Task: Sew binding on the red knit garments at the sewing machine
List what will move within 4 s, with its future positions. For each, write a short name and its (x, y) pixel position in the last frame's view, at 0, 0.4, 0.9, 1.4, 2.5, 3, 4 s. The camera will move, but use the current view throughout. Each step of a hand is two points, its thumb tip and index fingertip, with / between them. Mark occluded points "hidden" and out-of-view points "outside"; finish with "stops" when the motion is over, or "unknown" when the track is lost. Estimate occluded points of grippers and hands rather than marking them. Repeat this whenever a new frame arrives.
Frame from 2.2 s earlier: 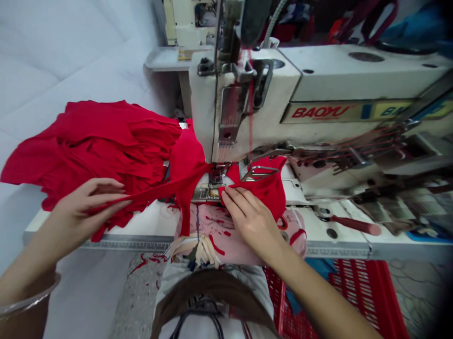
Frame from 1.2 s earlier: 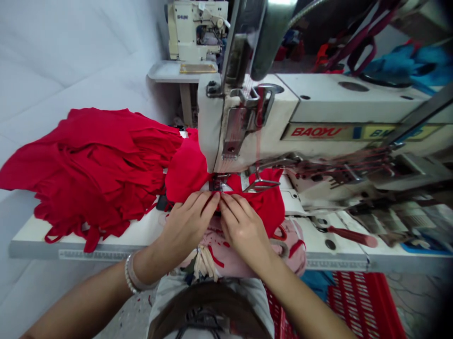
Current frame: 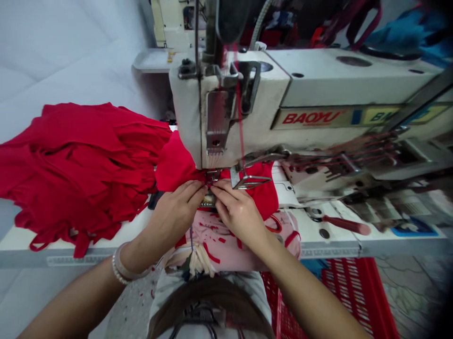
left hand: (195, 198)/(207, 188) (197, 201)/(205, 191) (149, 209)/(144, 209) (173, 187)/(175, 183) (199, 206)/(208, 191) (200, 206)/(209, 194) (195, 197)/(206, 189)
right hand: (218, 198)/(206, 187) (215, 208)/(209, 198) (295, 218)/(303, 218) (218, 208)/(213, 199) (217, 206)/(212, 193) (216, 198)/(209, 190) (217, 201)/(208, 192)

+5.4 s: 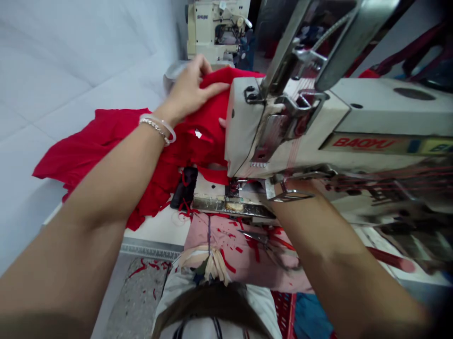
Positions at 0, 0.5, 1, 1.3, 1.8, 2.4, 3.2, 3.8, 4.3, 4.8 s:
red knit garment: hidden (217, 171) (220, 181) stops
left hand: (212, 83)/(206, 86) (197, 138)/(191, 133) (197, 213)/(179, 219) (201, 192)/(194, 182) (183, 188)/(180, 184) (208, 182)/(221, 165) (223, 216)/(233, 200) (222, 208)/(231, 198) (223, 204)/(233, 195) (224, 204)/(230, 196)

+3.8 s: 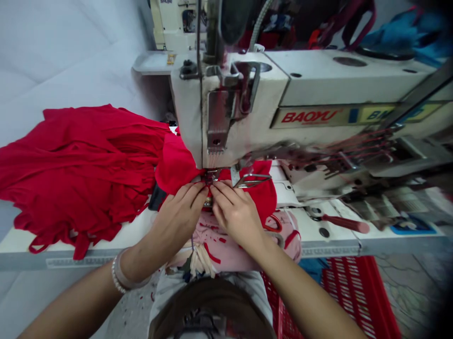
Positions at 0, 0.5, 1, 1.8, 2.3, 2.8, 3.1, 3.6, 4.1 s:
left hand: (198, 203)/(207, 191) (198, 199)/(208, 188) (199, 199)/(206, 190) (84, 189)/(105, 182) (199, 203)/(206, 193) (200, 208)/(209, 195) (200, 209)/(211, 193) (200, 205)/(210, 192) (200, 203)/(208, 190)
right hand: (215, 200)/(210, 188) (219, 196)/(210, 188) (217, 205)/(210, 195) (313, 212)/(333, 207) (225, 204)/(218, 198) (217, 207)/(211, 197) (218, 208)/(213, 199) (218, 204)/(212, 193) (215, 197)/(209, 188)

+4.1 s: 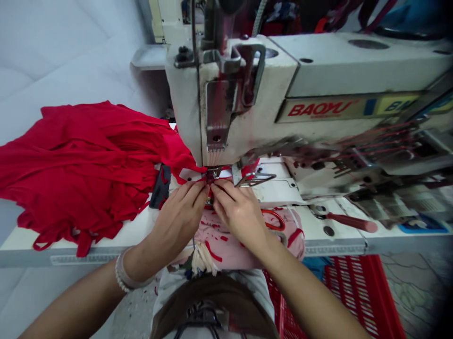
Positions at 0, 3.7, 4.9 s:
left hand: (200, 201)/(209, 187) (153, 199)/(155, 183) (197, 204)/(208, 190)
right hand: (216, 195)/(209, 186) (297, 204)/(283, 193) (217, 205)/(211, 192)

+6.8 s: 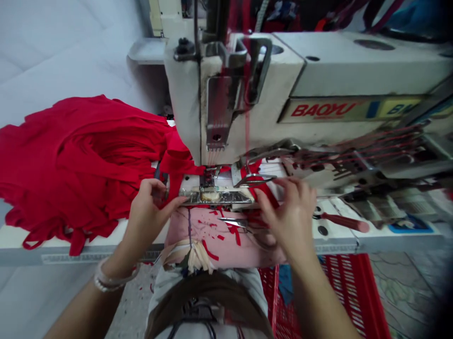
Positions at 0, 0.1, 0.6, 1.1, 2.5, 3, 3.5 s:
left hand: (182, 195)/(167, 192) (171, 199)/(159, 201) (145, 217)/(152, 215) (201, 196)/(190, 196) (196, 210)/(207, 192) (197, 208)/(208, 190) (196, 203)/(205, 188)
right hand: (256, 192)/(261, 188) (268, 197)/(278, 200) (316, 211)/(327, 221) (231, 202)/(224, 192) (219, 201)/(212, 192) (212, 206)/(208, 193) (212, 198)/(207, 186)

